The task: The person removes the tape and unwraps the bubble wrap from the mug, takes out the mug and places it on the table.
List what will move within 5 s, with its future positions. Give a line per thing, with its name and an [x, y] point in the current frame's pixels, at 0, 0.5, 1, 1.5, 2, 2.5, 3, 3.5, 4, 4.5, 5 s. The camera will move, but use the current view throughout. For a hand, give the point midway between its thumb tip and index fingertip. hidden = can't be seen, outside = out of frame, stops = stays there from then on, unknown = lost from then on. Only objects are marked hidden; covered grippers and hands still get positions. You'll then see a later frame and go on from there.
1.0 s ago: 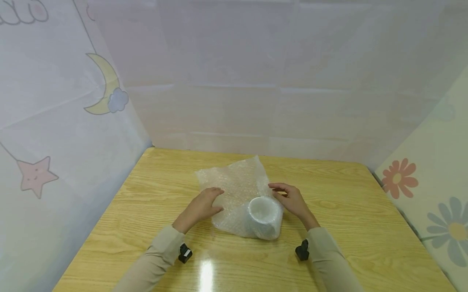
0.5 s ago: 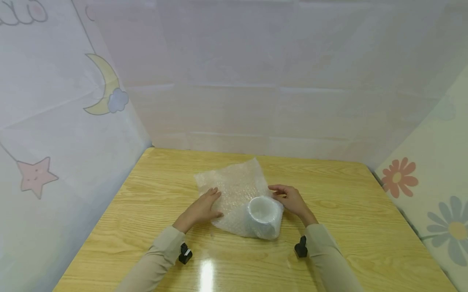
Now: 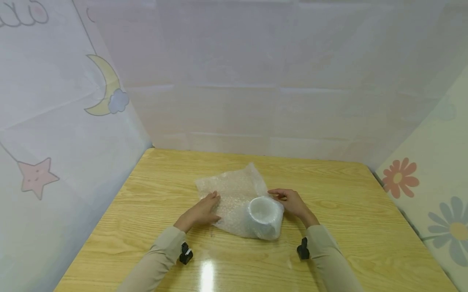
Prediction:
right hand: [277, 197] [278, 197] [283, 198] [289, 196] [290, 197] [289, 206] [282, 216] [280, 219] stops

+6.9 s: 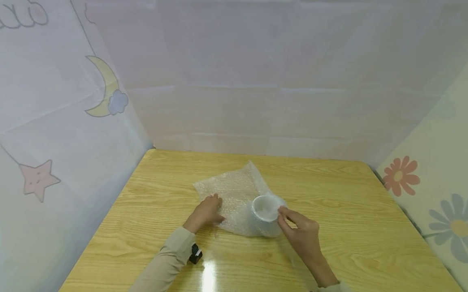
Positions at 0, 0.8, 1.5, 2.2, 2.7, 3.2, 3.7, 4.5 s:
right hand: [285, 215] [274, 218] [278, 211] [277, 214] [274, 218] [276, 215] [279, 208] [282, 202]

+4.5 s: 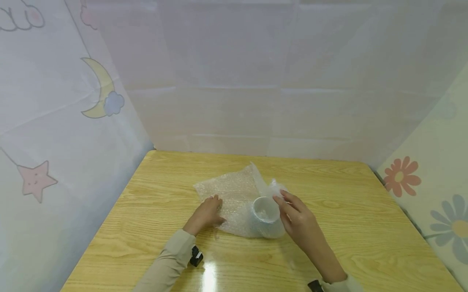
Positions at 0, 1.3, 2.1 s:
right hand: [283, 203] [310, 206] [319, 209]

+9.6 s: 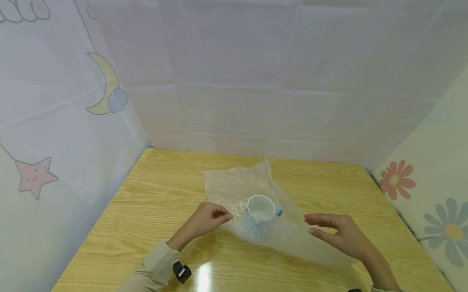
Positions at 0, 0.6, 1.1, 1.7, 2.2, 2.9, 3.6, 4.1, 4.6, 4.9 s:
bubble wrap sheet: [262, 213] [262, 216] [263, 222] [262, 224] stops
left hand: [237, 219] [238, 227] [241, 244] [243, 249] [239, 253] [233, 250] [230, 245] stops
right hand: [314, 226] [315, 233] [320, 246] [315, 253] [315, 252] [308, 236] [296, 207] [287, 205] [283, 210] [281, 211]

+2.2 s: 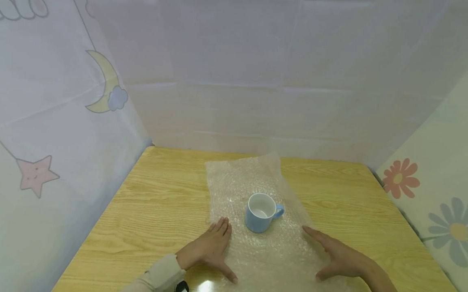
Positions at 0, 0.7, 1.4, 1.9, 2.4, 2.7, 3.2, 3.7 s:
left hand: [238, 252] [233, 249] [230, 244] stops
right hand: [314, 252] [308, 235] [296, 207] [287, 204] [283, 209] [281, 210] [282, 211] [288, 209]

